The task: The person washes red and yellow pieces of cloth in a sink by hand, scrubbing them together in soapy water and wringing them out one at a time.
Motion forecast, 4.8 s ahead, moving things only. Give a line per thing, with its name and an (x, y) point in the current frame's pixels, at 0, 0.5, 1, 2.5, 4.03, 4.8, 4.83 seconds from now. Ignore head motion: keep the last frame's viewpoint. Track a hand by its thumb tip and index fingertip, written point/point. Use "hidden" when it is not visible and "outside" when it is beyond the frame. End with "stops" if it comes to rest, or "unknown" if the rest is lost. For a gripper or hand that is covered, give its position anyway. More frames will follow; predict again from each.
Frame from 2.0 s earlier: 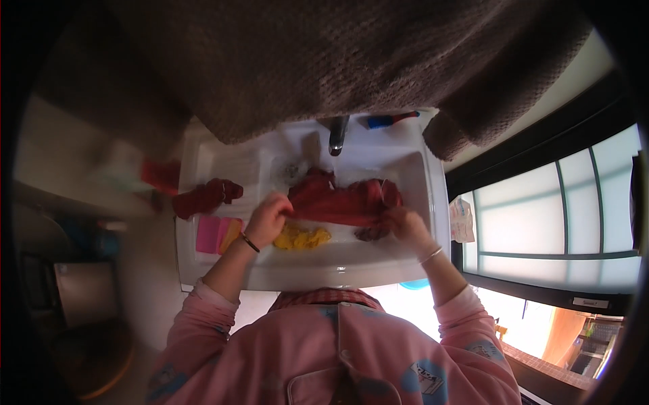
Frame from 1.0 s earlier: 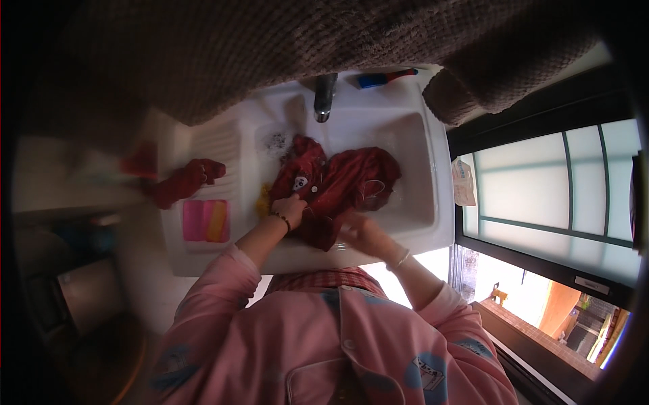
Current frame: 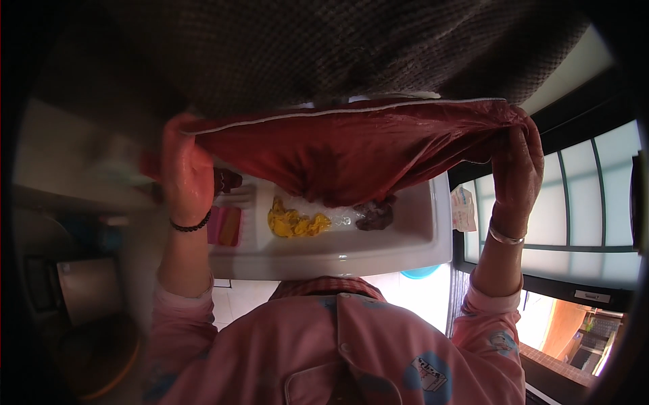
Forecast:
red garment with white piping: (350, 147) (337, 201) (379, 64) (338, 178) (334, 185) (324, 157) (321, 152)
left hand: (189, 140)/(195, 117) (286, 229)/(291, 219) outside (334, 179)/(327, 171) (307, 183)/(294, 163) (356, 182)/(348, 155) (349, 177)/(345, 150)
right hand: (517, 130)/(514, 109) (380, 243)/(387, 228) (404, 26)/outside (355, 179)/(362, 170) (380, 176)/(388, 170) (384, 142)/(373, 128) (388, 146)/(379, 126)

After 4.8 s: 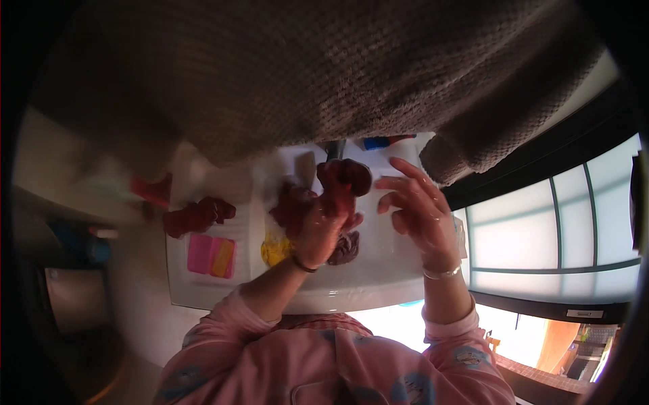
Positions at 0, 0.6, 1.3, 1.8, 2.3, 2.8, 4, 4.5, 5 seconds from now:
red garment with white piping: (327, 192) (303, 228) (345, 225) (378, 198) (346, 219) (344, 231) (329, 230) (395, 159) (350, 217)
small brownish-purple cloth: (345, 248) (345, 248) (345, 248) (345, 248) (345, 248) (345, 248) (301, 263) (316, 253) (316, 253)
left hand: (354, 219)/(350, 191) (300, 239)/(311, 223) (283, 205)/(288, 202) (275, 173)/(279, 161) (294, 207)/(293, 202) (327, 220)/(329, 212) (295, 206)/(295, 203) (245, 74)/(267, 47) (353, 232)/(356, 222)
right hand: (397, 194)/(388, 170) (325, 239)/(319, 238) (409, 208)/(410, 203) (501, 163)/(505, 153) (400, 213)/(399, 209) (363, 230)/(362, 214) (317, 270)/(319, 262) (536, 140)/(538, 114) (372, 244)/(373, 227)

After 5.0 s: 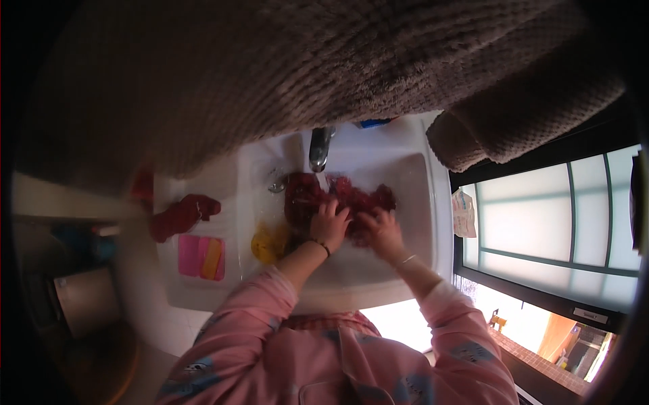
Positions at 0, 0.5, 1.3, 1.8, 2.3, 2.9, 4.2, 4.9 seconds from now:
red garment with white piping: (340, 202) (337, 192) (433, 248) (317, 215) (316, 232) (314, 228) (338, 206) (334, 202)
small brownish-purple cloth: (295, 241) (295, 241) (309, 240) (296, 251) (267, 309) (267, 309) hidden hidden
left hand: (345, 219)/(347, 208) (341, 211)/(340, 201) (306, 250)/(304, 233) (299, 260)/(293, 244) (319, 238)/(321, 202) (323, 248)/(327, 223) (317, 212)/(314, 198) (331, 222)/(331, 195)
right hand: (366, 231)/(366, 213) (358, 215)/(353, 198) (531, 132)/(526, 14) (358, 229)/(352, 217) (370, 230)/(346, 210) (336, 240)/(331, 221) (375, 225)/(383, 197) (350, 231)/(356, 197)

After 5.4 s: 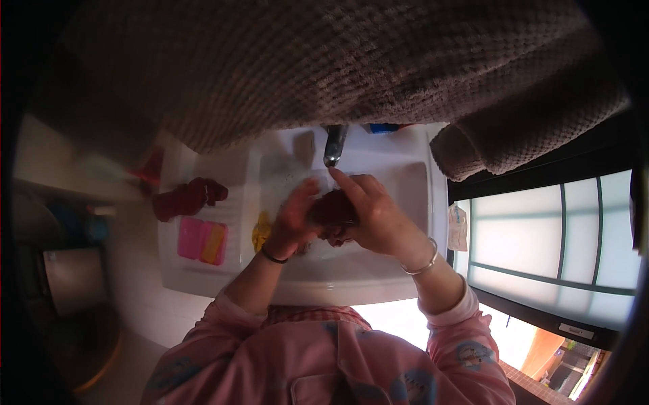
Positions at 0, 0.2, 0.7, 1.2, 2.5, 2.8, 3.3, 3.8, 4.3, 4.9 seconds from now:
red garment with white piping: (333, 213) (333, 208) (348, 206) (346, 201) (342, 202) (333, 197) (340, 198) (346, 208) (334, 205) (363, 199)
left hand: (322, 221)/(316, 191) (324, 214)/(330, 213) (335, 216)/(322, 190) (324, 214)/(323, 190) (300, 248)/(295, 225) (304, 247)/(297, 217) (305, 184)/(308, 181) (342, 224)/(344, 189) (312, 239)/(310, 206) (301, 260)/(300, 251)
right hand: (343, 228)/(336, 175) (349, 220)/(346, 170) (366, 223)/(368, 199) (370, 203)/(377, 183) (338, 230)/(329, 213) (324, 215)/(323, 193) (373, 203)/(378, 180) (361, 204)/(370, 185) (360, 208)/(358, 202) (346, 227)/(342, 206)

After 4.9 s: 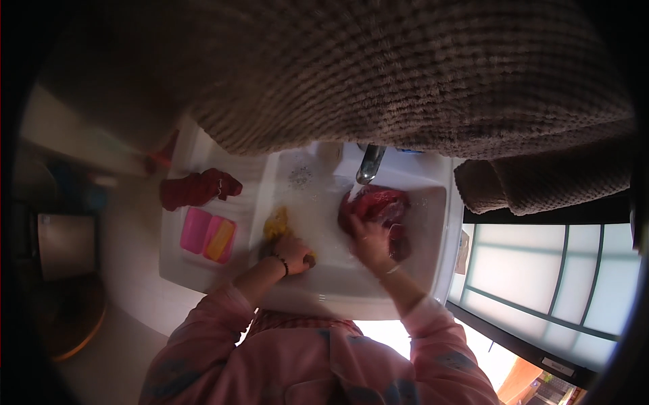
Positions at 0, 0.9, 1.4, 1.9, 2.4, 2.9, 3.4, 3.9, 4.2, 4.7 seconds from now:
red garment with white piping: (375, 213) (366, 210) (343, 221) (348, 239) (363, 216) (340, 206) (345, 235) (359, 210) (347, 207) (344, 214)
small brownish-purple cloth: (302, 259) (277, 251) (277, 251) (277, 251) (277, 251) (277, 251) (277, 251) (277, 251) (307, 243) (292, 248)
left hand: (304, 266)/(303, 256) (366, 235)/(360, 233) (337, 256)/(333, 249) (341, 198)/(361, 207) (342, 209)/(343, 203) (329, 227)/(321, 215) (340, 214)/(360, 217) (335, 194)/(314, 178) (317, 238)/(316, 223) (331, 258)/(330, 250)
right hand: (354, 239)/(353, 217) (400, 204)/(382, 199) (369, 224)/(385, 202) (338, 269)/(354, 245) (390, 227)/(401, 218) (371, 218)/(378, 205) (347, 253)/(359, 238) (411, 230)/(407, 226) (374, 212)/(389, 207) (368, 227)/(372, 214)

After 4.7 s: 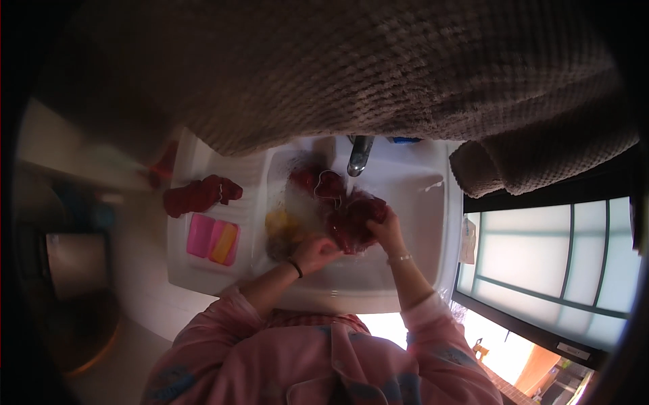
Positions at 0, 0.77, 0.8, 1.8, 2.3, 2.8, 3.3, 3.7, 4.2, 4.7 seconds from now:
red garment with white piping: (345, 211) (373, 261) (375, 253) (380, 231) (379, 234) (388, 248) (376, 236) (387, 239) (388, 283) (387, 280)
left hand: (334, 255)/(334, 247) (352, 218)/(372, 223) (351, 218)/(372, 223) (390, 256)/(397, 242) (389, 253)/(393, 243) (353, 242)/(391, 237) (394, 250)/(398, 240) (377, 264)/(376, 239) (293, 179)/(296, 179) (294, 180)/(294, 174)
right hand: (370, 222)/(373, 209) (386, 296)/(398, 283) (399, 271)/(409, 259) (387, 205)/(381, 201) (402, 203)/(393, 198) (440, 230)/(411, 202) (375, 206)/(379, 205) (394, 235)/(388, 224) (413, 274)/(393, 261) (412, 273)/(392, 262)

